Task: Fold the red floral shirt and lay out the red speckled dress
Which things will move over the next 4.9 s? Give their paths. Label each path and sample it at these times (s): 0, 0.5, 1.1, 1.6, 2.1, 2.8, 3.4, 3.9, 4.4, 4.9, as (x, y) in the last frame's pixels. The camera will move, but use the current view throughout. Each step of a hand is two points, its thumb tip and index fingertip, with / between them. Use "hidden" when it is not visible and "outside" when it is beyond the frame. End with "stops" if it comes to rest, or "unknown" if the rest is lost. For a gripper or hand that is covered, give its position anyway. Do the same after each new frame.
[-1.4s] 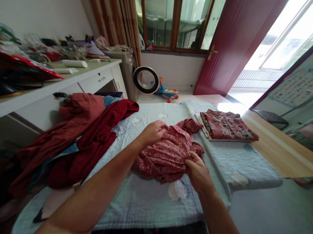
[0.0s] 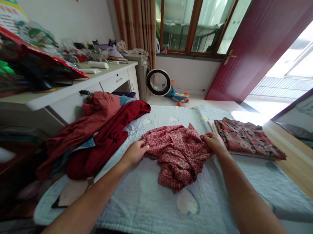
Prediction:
left hand: (152, 146)/(149, 150) (163, 137)/(164, 139) (162, 143)/(165, 137) (159, 139)/(162, 137) (159, 139)/(160, 138) (160, 142)/(162, 141) (158, 139)/(159, 137) stops
right hand: (205, 138)/(204, 136) (176, 145)/(174, 134) (189, 135)/(188, 129) (189, 138)/(187, 133) unknown

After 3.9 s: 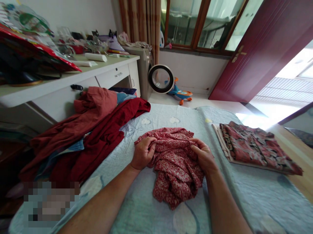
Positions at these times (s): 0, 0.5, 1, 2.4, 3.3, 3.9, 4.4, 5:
left hand: (155, 144)/(157, 141) (154, 143)/(157, 141) (154, 142)/(157, 140) (158, 146)/(158, 146) (153, 145)/(160, 143) (177, 154)/(176, 141) (169, 146)/(169, 148) (159, 134)/(161, 136)
right hand: (190, 145)/(189, 141) (190, 144)/(188, 140) (188, 145)/(188, 141) (187, 146)/(186, 144) (185, 145)/(185, 146) (178, 148)/(177, 147) (201, 145)/(198, 143) (196, 147)/(194, 147)

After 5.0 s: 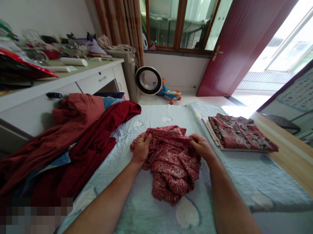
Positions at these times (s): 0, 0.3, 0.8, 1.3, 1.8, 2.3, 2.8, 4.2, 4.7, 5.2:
red speckled dress: (171, 161) (170, 162) (173, 161) (172, 148) (172, 151) (172, 150) (172, 151) (164, 156) (165, 145) (167, 140)
left hand: (152, 134)/(155, 136) (153, 135)/(155, 136) (157, 132)/(155, 138) (155, 115)/(155, 117) (143, 122)/(147, 117) (141, 125)/(143, 126) (154, 143)/(153, 124) (133, 119)/(140, 114) (142, 115)/(146, 114) (146, 106)/(145, 103)
right hand: (190, 142)/(187, 142) (186, 141)/(185, 143) (191, 134)/(188, 136) (191, 115)/(189, 116) (185, 121)/(183, 119) (188, 124)/(185, 125) (177, 141)/(178, 132) (193, 118)/(188, 117) (179, 117)/(178, 114) (183, 105)/(182, 104)

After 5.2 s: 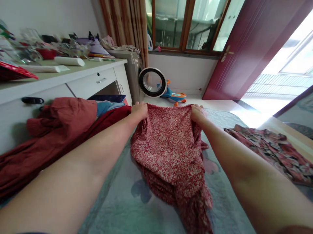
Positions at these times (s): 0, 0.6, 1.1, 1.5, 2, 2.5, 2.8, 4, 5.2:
red speckled dress: (171, 155) (173, 155) (171, 151) (167, 155) (177, 161) (173, 161) (170, 161) (170, 164) (170, 160)
left hand: (147, 113)/(147, 108) (152, 133)/(146, 121) (133, 134)/(126, 123) (169, 202)/(168, 180) (158, 188)/(165, 183) (104, 181)/(112, 173) (91, 181)/(93, 170) (127, 211)/(136, 199) (148, 191)/(152, 192)
right hand: (191, 113)/(190, 110) (189, 132)/(189, 125) (200, 183)/(200, 159) (203, 191)/(197, 187) (252, 190)/(261, 178) (200, 203)/(194, 194) (204, 205)/(198, 204) (214, 205)/(210, 184) (214, 196)/(204, 192)

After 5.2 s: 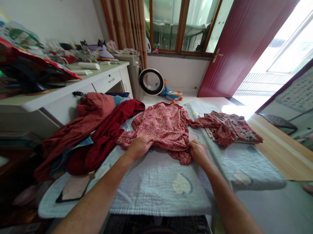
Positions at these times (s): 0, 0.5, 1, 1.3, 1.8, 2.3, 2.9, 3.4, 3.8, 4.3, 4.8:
red speckled dress: (165, 129) (168, 127) (166, 126) (166, 127) (165, 130) (165, 130) (163, 133) (163, 137) (163, 137) (164, 141) (166, 145)
left hand: (153, 142)/(155, 145) (151, 123)/(152, 112) (158, 141)/(162, 139) (156, 144)/(158, 144) (161, 168)/(168, 163) (156, 156)/(160, 156) (158, 167)/(161, 169) (157, 181)/(166, 170) (162, 187)/(167, 179) (180, 195)/(182, 192) (164, 186)/(168, 189)
right hand: (192, 148)/(186, 148) (195, 129)/(195, 124) (183, 152)/(179, 153) (194, 141)/(192, 144) (182, 155)/(180, 157) (181, 150)/(181, 153) (184, 149)/(186, 143) (181, 155)/(182, 155) (187, 153)/(188, 152) (182, 166)/(180, 165) (180, 185)/(178, 193)

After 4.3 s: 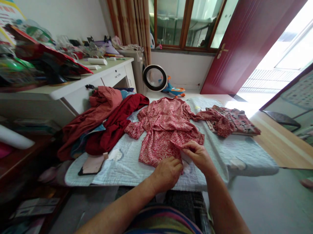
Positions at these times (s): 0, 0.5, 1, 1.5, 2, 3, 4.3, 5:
left hand: (181, 173)/(183, 172) (167, 166)/(171, 168) (148, 145)/(153, 142) (134, 151)/(136, 149) (128, 149)/(131, 148) (132, 141)/(133, 138) (179, 168)/(179, 170) (167, 171)/(169, 173)
right hand: (183, 149)/(182, 149) (181, 165)/(179, 171) (181, 170)/(186, 175) (181, 170)/(178, 175) (184, 173)/(177, 173) (208, 144)/(206, 143) (195, 144)/(193, 147) (193, 152)/(192, 151)

